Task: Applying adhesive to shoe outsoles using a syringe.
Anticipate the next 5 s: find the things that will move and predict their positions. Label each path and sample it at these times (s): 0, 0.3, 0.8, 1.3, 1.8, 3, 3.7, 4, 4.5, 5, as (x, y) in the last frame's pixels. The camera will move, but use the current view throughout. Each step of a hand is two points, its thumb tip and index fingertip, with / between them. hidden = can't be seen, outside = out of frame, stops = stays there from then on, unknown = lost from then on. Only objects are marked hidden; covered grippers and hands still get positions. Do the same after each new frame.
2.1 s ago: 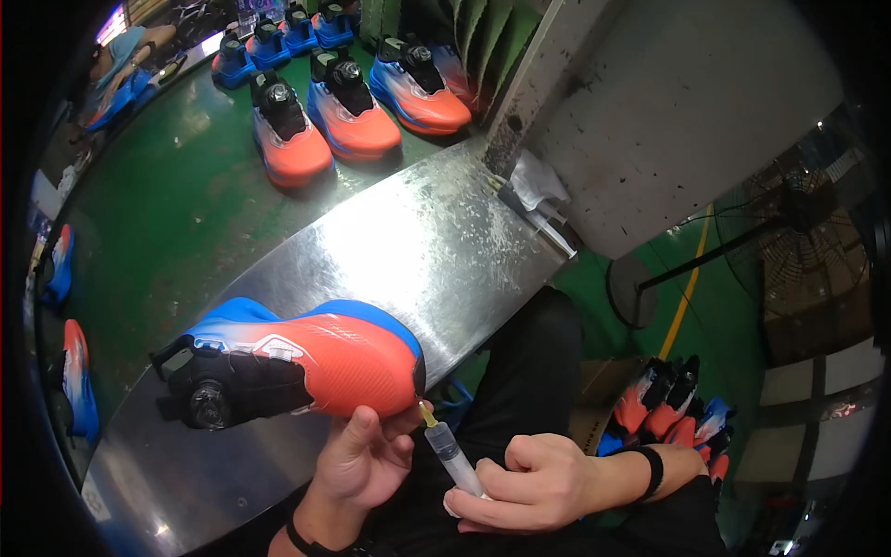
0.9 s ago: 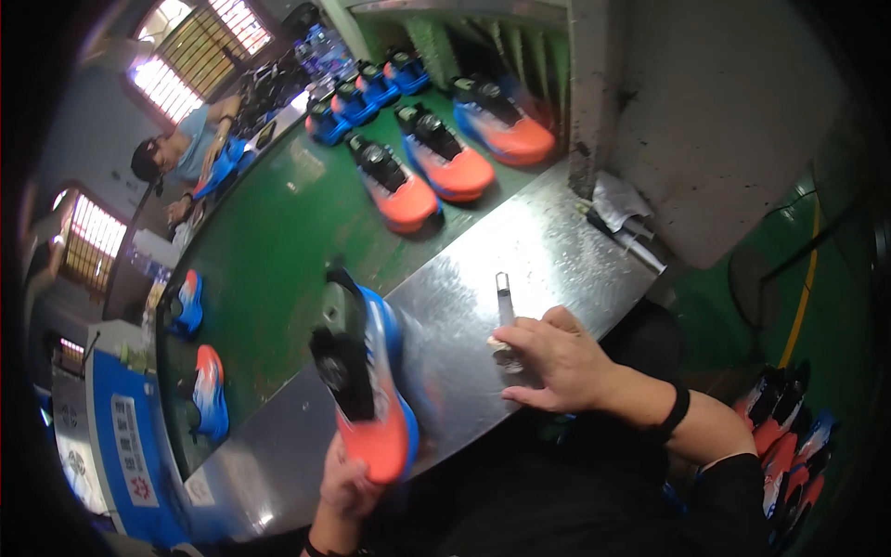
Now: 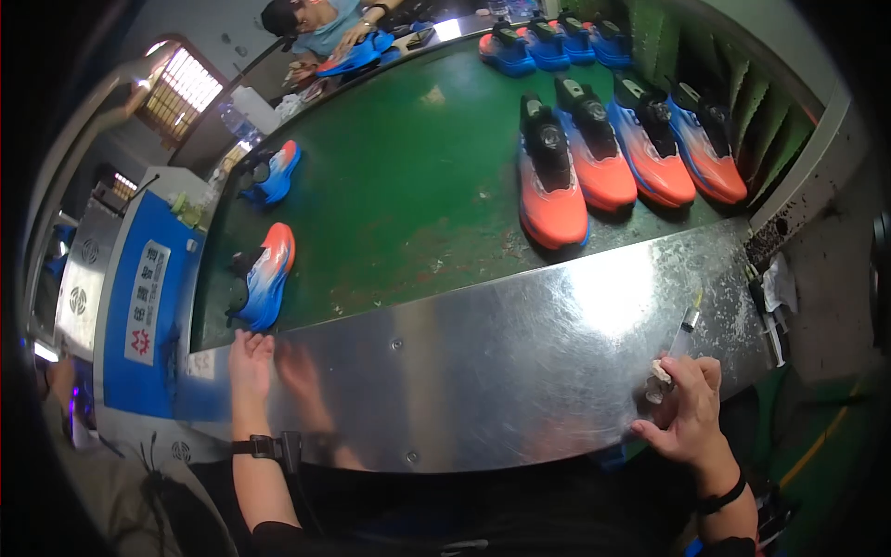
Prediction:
syringe with cloth-wrapped grip: (678, 345) (677, 340) (683, 341) (737, 365) (756, 372) (639, 435) (528, 484) (509, 475) (516, 468) (539, 454)
coral and blue sneaker: (266, 278) (266, 278) (298, 305) (514, 365) (453, 346) (473, 400) (462, 426) (462, 428) (464, 421) (457, 415)
left hand: (242, 331)/(257, 332) (222, 313)/(234, 320) (247, 305)/(258, 326) (469, 454)/(487, 433) (401, 288)/(415, 280) (436, 387)/(446, 299) (454, 449)/(443, 346) (463, 455)/(443, 356) (463, 445)/(443, 346) (430, 425)/(430, 327)
right hand: (637, 423)/(667, 361) (635, 417)/(667, 357) (641, 416)/(675, 356) (732, 408)/(728, 387) (753, 408)/(757, 397) outside/(661, 467) outside/(554, 531) outside/(536, 526) outside/(545, 511) outside/(571, 493)

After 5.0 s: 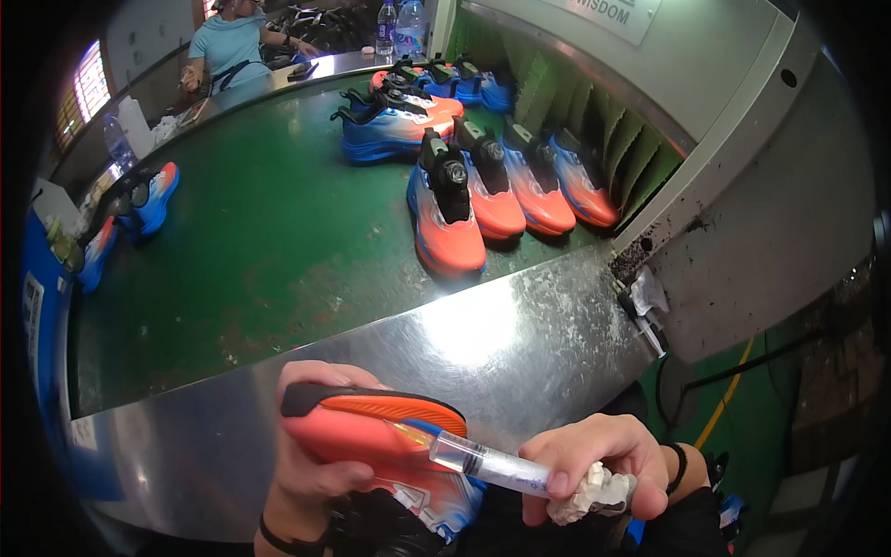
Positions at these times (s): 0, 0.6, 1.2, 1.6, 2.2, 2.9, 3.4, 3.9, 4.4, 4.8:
syringe with cloth-wrapped grip: (504, 469) (509, 458) (516, 485) (527, 487) (503, 474) (470, 465) (508, 509) (591, 511) (596, 493) (569, 497)
coral and blue sneaker: (391, 460) (375, 443) (346, 445) (333, 443) (306, 441) (363, 458) (393, 452) (406, 443) (410, 431) (413, 417)
left hand: (372, 475)/(338, 374) (326, 423)/(330, 352) (266, 367)/(301, 336) (256, 351)/(291, 336) (237, 416)/(261, 401) (340, 553)/(338, 501) (411, 550)/(417, 489) (473, 508)/(491, 463) (486, 468)/(497, 425) (483, 448)/(503, 418)
right hand: (678, 501)/(547, 492) (629, 496)/(531, 475) (613, 519)/(534, 501) (610, 527)/(542, 504) (556, 533)/(517, 496) (512, 537)/(482, 491) outside/(525, 526) outside/(611, 534) outside/(615, 525) outside/(585, 528)

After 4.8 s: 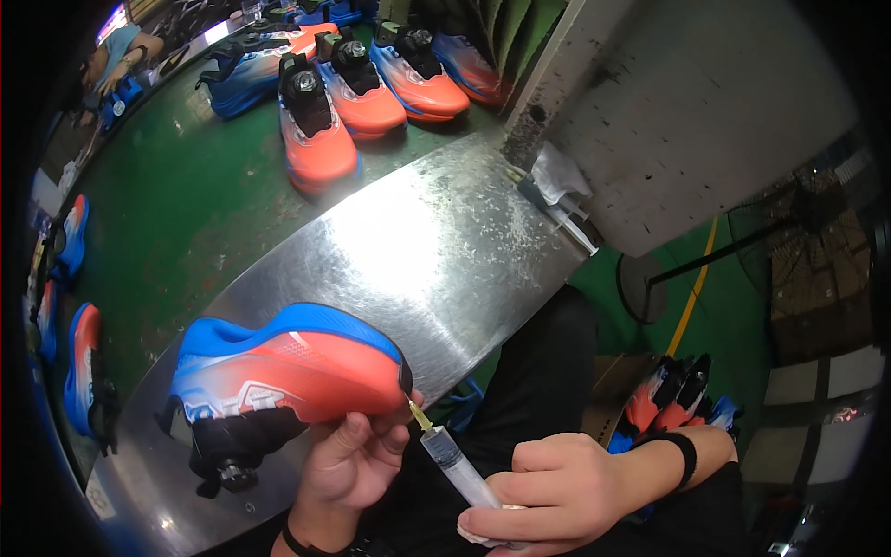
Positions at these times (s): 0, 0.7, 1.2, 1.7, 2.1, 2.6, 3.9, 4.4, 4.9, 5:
syringe with cloth-wrapped grip: (462, 472) (440, 462) (451, 326) (443, 253) (467, 251) (468, 248) (466, 253) (486, 246) (528, 255) (532, 260)
coral and blue sneaker: (285, 384) (272, 368) (247, 427) (250, 174) (280, 139) stops
coral and blue sneaker: (86, 373) (86, 373) (86, 373) (86, 373) (86, 373) (96, 370) (186, 384) (285, 398) (297, 394) (297, 394)
left hand: (343, 414)/(372, 370) (321, 413)/(364, 380) (285, 528)/(318, 477) (232, 268)/(254, 253) (163, 408)/(160, 404) (119, 448)/(111, 442) (100, 440)/(122, 463) (370, 497)/(377, 492) (215, 428)/(214, 431) (184, 387)/(188, 385)
right hand: (515, 549)/(482, 519) (471, 516)/(455, 498) (473, 416)/(461, 373) (444, 345)/(433, 277) (466, 342)/(461, 276) (464, 338)/(462, 270) (455, 340)/(457, 276) (479, 312)/(482, 259) (529, 317)/(525, 265) (538, 321)/(531, 270)

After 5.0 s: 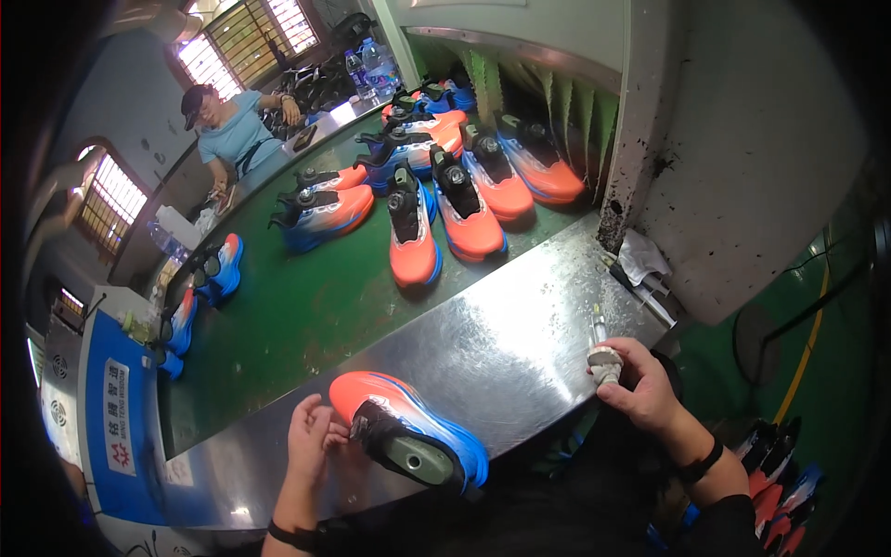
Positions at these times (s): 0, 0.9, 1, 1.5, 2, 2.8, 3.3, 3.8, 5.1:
syringe with cloth-wrapped grip: (600, 341) (583, 376) (556, 386) (357, 468) (343, 456) (363, 444) (401, 440) (432, 460) (437, 455)
coral and blue sneaker: (408, 429) (377, 410) (378, 418) (388, 441) (391, 451) (368, 441) (360, 431) (362, 427) (342, 455)
left hand: (317, 407)/(320, 407) (322, 378)/(344, 348) (318, 389)/(340, 356) (348, 453)/(326, 391) (365, 470)/(321, 405) (325, 445)/(313, 385) (307, 418)/(317, 371) (293, 396)/(327, 369) (290, 498)/(291, 471)
right hand: (599, 392)/(600, 349) (599, 426)/(588, 379) (594, 456)/(572, 389) outside/(360, 492) (410, 526)/(360, 473) (429, 505)/(385, 464) (469, 495)/(424, 459) (496, 512)/(449, 478) (459, 518)/(439, 476)

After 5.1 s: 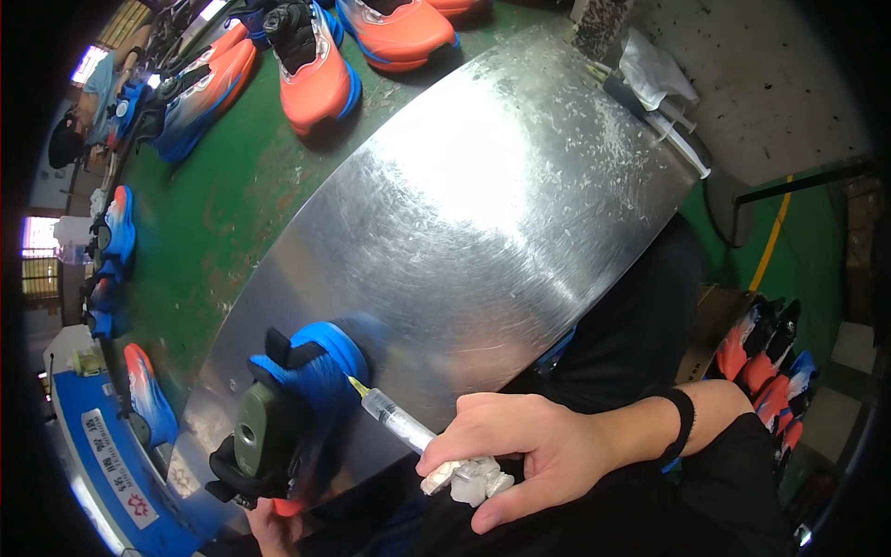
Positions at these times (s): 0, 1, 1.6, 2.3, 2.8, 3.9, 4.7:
syringe with cloth-wrapped grip: (409, 429) outside outside outside (537, 521) (592, 238) (558, 244)
coral and blue sneaker: (295, 411) (304, 436) (338, 426) (344, 399) (317, 377) (250, 264) (275, 85)
left hand: (264, 498)/(252, 456) (390, 528)/(405, 456) (445, 466)/(458, 372) (437, 424)/(456, 349) (397, 418)/(459, 370) (271, 379)/(284, 312) (166, 433)/(172, 426)
right hand: (477, 524)/(426, 470) outside outside outside (543, 528)/(533, 523) (573, 321)/(571, 261) (550, 314)/(545, 241)

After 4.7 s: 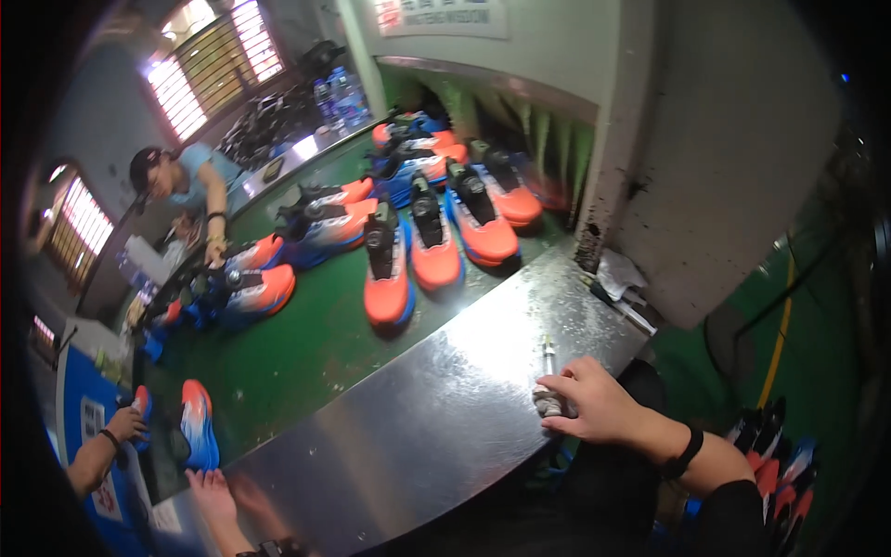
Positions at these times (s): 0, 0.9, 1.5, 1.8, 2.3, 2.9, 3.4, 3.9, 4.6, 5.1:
syringe with cloth-wrapped grip: (548, 376) (560, 370) (560, 370) (549, 368) (574, 357) (553, 398) (381, 463) (346, 472) (362, 455) (418, 444)
coral and blue sneaker: (196, 425) (203, 424) (386, 442) (404, 448) (358, 417) (396, 436) (385, 463) (386, 471) (367, 462) (366, 449)
left hand: (201, 469)/(208, 468) (182, 459)/(177, 458) (342, 513)/(357, 521) (304, 484)/(316, 500) (298, 392)/(290, 382) (358, 417)/(371, 381) (388, 477)/(361, 412) (410, 493)/(364, 423) (374, 477)/(350, 415) (351, 457)/(344, 402)
right hand: (549, 421)/(546, 380) outside (586, 418)/(576, 400) (543, 422)/(541, 373) (555, 420)/(551, 376) (618, 474)/(579, 398) (589, 496)/(466, 476) (526, 513)/(434, 488) (539, 502)/(451, 483) (558, 489)/(479, 468)

